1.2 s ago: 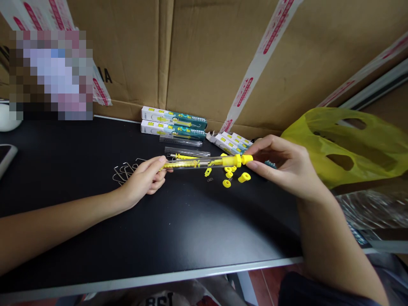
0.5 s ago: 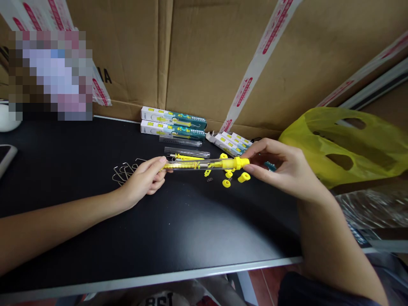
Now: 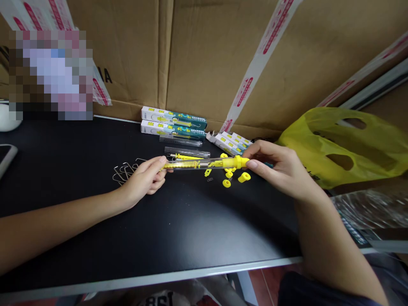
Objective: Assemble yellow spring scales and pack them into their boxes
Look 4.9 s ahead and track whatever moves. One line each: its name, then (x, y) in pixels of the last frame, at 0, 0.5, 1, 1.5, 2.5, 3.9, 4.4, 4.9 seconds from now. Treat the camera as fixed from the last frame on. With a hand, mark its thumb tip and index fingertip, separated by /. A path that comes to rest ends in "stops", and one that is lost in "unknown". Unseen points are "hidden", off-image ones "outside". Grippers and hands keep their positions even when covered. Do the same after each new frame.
right hand: (242, 165)/(246, 166) (241, 165)/(246, 174) (240, 170)/(244, 166) (241, 174)/(245, 166) (245, 166)/(243, 169) stops

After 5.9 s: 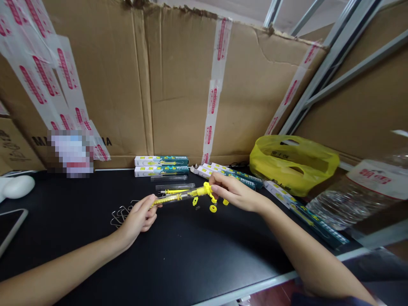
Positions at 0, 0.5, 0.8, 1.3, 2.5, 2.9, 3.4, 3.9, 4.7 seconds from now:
right hand: (210, 187)/(215, 193) (211, 188)/(212, 189) (209, 187)/(217, 200) (210, 187)/(213, 191) (207, 195)/(208, 190) (210, 190)/(209, 184) (209, 192)/(208, 186) (212, 189)/(212, 181) (212, 187)/(212, 187)

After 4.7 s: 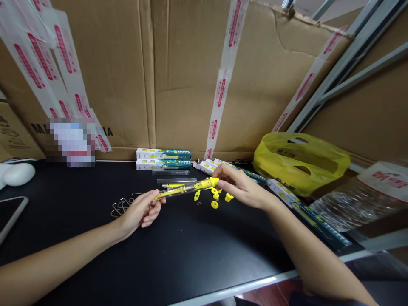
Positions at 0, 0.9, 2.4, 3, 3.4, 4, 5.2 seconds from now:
yellow spring scale with clear tube: (186, 189) (186, 189) (188, 191) (187, 189) (188, 201) (185, 189) (189, 192)
left hand: (162, 190)/(165, 203) (162, 191)/(165, 203) (163, 192)/(165, 207) (161, 190)/(166, 199) (161, 189)/(164, 205) (158, 186)/(161, 205) (165, 196)/(164, 212)
right hand: (216, 182)/(216, 183) (215, 182)/(217, 187) (212, 186)/(212, 184) (212, 180)/(215, 187) (212, 183)/(211, 183) (210, 192)/(210, 185) (212, 185)/(217, 182)

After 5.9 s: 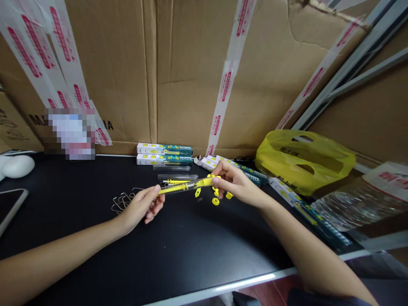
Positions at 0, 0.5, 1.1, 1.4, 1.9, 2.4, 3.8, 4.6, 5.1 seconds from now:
yellow spring scale with clear tube: (187, 186) (184, 184) (184, 181) (183, 181) (185, 181) (183, 181) stops
left hand: (163, 185)/(162, 201) (161, 184)/(162, 197) (161, 184)/(160, 190) (160, 184)/(157, 194) (160, 187)/(162, 196) (159, 184)/(162, 193) (158, 183)/(162, 191) (158, 183)/(158, 194) (155, 182)/(152, 195)
right hand: (212, 180)/(217, 179) (210, 179)/(213, 177) (209, 181)/(214, 176) (209, 183)/(215, 175) (209, 185)/(219, 175) (206, 184)/(215, 176) (210, 182)/(211, 174) (209, 185)/(211, 176) (208, 186)/(208, 178)

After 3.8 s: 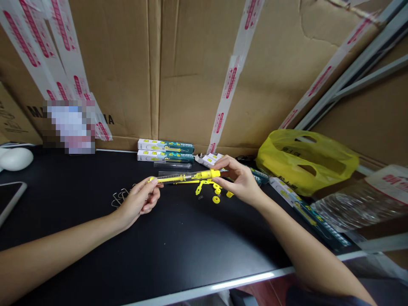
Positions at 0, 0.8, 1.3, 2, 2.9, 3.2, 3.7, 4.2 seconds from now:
left hand: (159, 180)/(163, 188) (159, 180)/(159, 191) (157, 178)/(153, 191) stops

